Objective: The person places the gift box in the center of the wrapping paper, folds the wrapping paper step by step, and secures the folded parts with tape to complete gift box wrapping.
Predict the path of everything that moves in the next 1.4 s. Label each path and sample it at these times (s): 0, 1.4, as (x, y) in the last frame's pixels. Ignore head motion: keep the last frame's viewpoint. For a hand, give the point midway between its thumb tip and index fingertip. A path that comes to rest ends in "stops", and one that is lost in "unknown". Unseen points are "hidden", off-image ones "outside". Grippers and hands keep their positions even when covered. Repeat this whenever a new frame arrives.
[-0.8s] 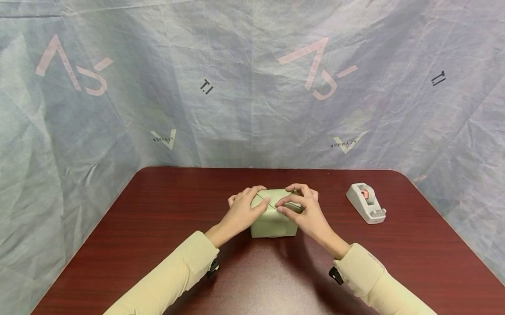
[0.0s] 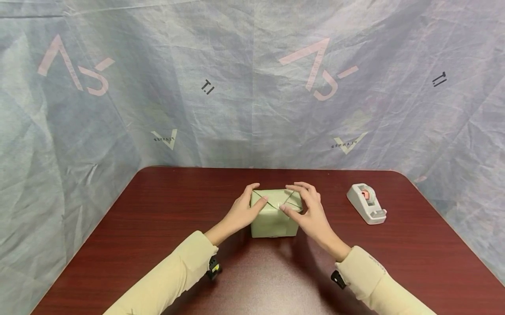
left hand: (264, 189) (259, 209)
right hand: (284, 198) (295, 218)

